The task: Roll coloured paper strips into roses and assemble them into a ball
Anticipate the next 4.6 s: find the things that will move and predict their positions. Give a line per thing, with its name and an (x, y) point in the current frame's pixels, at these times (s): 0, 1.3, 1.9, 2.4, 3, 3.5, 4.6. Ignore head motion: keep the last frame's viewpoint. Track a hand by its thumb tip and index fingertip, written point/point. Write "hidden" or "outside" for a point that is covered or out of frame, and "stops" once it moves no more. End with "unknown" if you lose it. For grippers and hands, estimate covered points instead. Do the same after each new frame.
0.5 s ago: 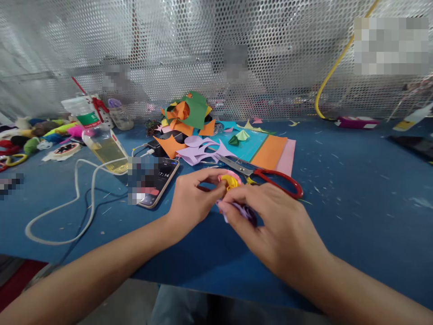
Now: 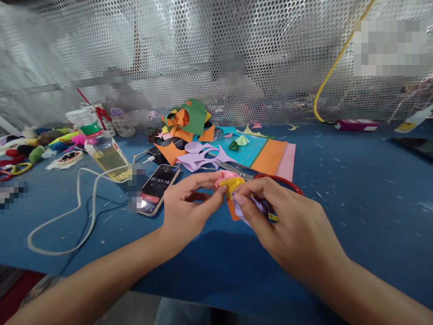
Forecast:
multicoloured paper rose cluster: (232, 191) (234, 189) (240, 199) (237, 196) (236, 189) (238, 188) (233, 201)
purple paper rose: (248, 208) (256, 207) (255, 204) (248, 206) (258, 205) (243, 207) (238, 220)
left hand: (226, 190)/(223, 175) (230, 204)/(240, 203) (237, 205)/(235, 187) (234, 202)/(234, 186) (227, 216)/(239, 221) (222, 202)/(222, 192) (232, 205)/(239, 193)
right hand: (242, 194)/(241, 201) (239, 194)/(245, 204) (240, 190)/(246, 197) (235, 194)/(244, 192) (244, 200)/(263, 199) (236, 212)/(252, 191) (242, 199)/(240, 203)

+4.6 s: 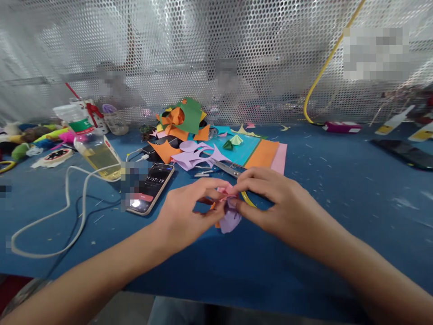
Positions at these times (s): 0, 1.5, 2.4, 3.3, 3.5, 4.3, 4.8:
multicoloured paper rose cluster: (226, 199) (228, 222) (228, 194) (227, 195) (226, 199) (227, 200) (230, 194)
purple paper rose: (230, 218) (239, 241) (232, 223) (230, 225) (232, 226) (233, 225) (224, 222)
left hand: (225, 203)/(231, 191) (228, 209)/(235, 211) (220, 213)/(227, 214) (219, 210)/(223, 210) (225, 213)/(226, 207) (229, 205)/(223, 210) (215, 204)/(212, 206)
right hand: (235, 197)/(233, 200) (236, 211)/(243, 219) (253, 215)/(239, 220) (240, 202)/(237, 209) (237, 203)/(237, 212) (236, 202)/(237, 200) (254, 210)/(262, 201)

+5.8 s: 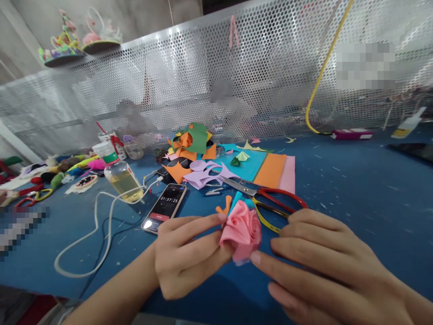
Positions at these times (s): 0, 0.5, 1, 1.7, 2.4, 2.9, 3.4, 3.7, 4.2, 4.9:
multicoloured paper rose cluster: (240, 227) (243, 224) (240, 225) (243, 227) (242, 224) (233, 212) (231, 209) stops
purple paper rose: (242, 259) (243, 257) (239, 252) (242, 257) (243, 253) (212, 234) (211, 229) (211, 229) (211, 229) (223, 233)
left hand: (230, 243)/(229, 248) (233, 241)/(233, 246) (232, 237)/(232, 245) (230, 244)/(227, 249) (234, 238)/(227, 239) (214, 207)/(220, 208) (209, 203)/(216, 202) (207, 202)/(215, 201) (209, 203)/(215, 201) (218, 207)/(221, 206)
right hand: (263, 271)/(252, 260) (252, 270)/(239, 245) (257, 250)/(247, 232) (262, 273)/(257, 261) (275, 250)/(268, 257) (298, 205)/(282, 218) (290, 206)/(277, 217) (289, 205)/(278, 217) (288, 205)/(275, 216) (286, 206)/(275, 220)

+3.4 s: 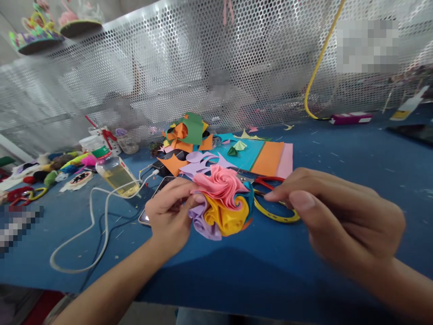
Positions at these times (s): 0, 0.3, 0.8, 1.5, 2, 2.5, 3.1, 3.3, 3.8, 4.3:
multicoloured paper rose cluster: (225, 199) (225, 198) (226, 199) (227, 195) (239, 209) (236, 209) (232, 203) (230, 200) (228, 200) (227, 198)
purple paper rose: (204, 220) (204, 220) (205, 220) (217, 223) (223, 235) (216, 231) (234, 232) (233, 229) (231, 223) (232, 224)
left hand: (202, 193)/(209, 191) (200, 192)/(208, 191) (202, 193)/(208, 191) (212, 197)/(215, 196) (225, 211)/(225, 208) (218, 200)/(224, 205) (227, 209)/(223, 209) (226, 206)/(224, 206) (222, 203)/(220, 204) (224, 205)/(218, 206)
right hand: (289, 191)/(274, 204) (287, 190)/(276, 204) (286, 191)/(272, 203) (285, 192)/(273, 207) (265, 207)/(248, 204) (263, 204)/(243, 199) (254, 203)/(238, 194) (251, 205)/(238, 194) (249, 202)/(234, 190) (251, 206)/(245, 201)

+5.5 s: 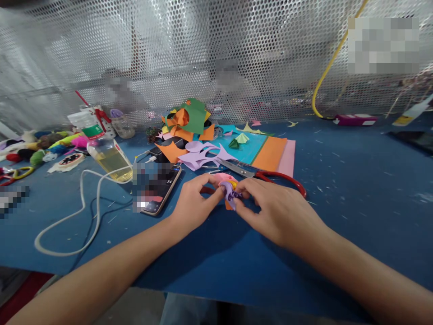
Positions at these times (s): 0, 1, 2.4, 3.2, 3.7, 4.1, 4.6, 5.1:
multicoloured paper rose cluster: (228, 187) (228, 188) (230, 202) (236, 197) (237, 186) (237, 195) stops
purple paper rose: (230, 196) (232, 197) (237, 248) stops
left hand: (227, 187)/(224, 189) (223, 187)/(227, 190) (228, 196)/(230, 197) (232, 198)/(234, 198) (223, 183)/(225, 180) (226, 191)/(224, 189) stops
right hand: (239, 197)/(240, 196) (241, 196)/(240, 196) (238, 196)/(240, 201) (246, 194)/(241, 197) (266, 191)/(255, 183) (266, 190)/(254, 184) (269, 191)/(258, 182) (271, 193)/(258, 181)

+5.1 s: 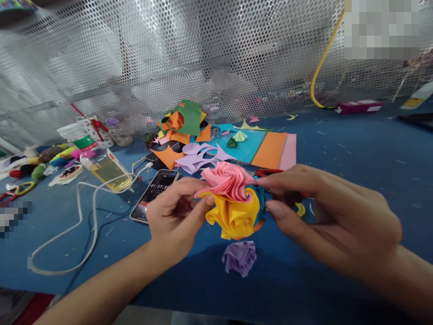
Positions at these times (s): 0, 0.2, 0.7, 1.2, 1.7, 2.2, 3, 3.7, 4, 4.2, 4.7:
multicoloured paper rose cluster: (232, 200) (232, 200) (229, 191) (230, 191) (232, 186) (233, 185) (232, 185) (229, 193) (226, 195) (225, 197) (222, 200)
left hand: (216, 199)/(215, 194) (215, 198)/(215, 194) (224, 194)/(222, 191) (227, 197)/(222, 193) (226, 194)/(225, 190) (233, 202)/(225, 187) (222, 196)/(224, 181) (227, 198)/(221, 194) (225, 200)/(221, 198) (221, 199)/(221, 198) (221, 199)/(227, 199)
right hand: (268, 199)/(252, 186) (267, 200)/(252, 188) (237, 199)/(234, 177) (236, 199)/(229, 178) (243, 195)/(230, 173) (246, 193)/(234, 173) (245, 194)/(235, 177) (240, 204)/(227, 190) (238, 207)/(224, 195) (236, 208)/(221, 197) (234, 202)/(229, 198)

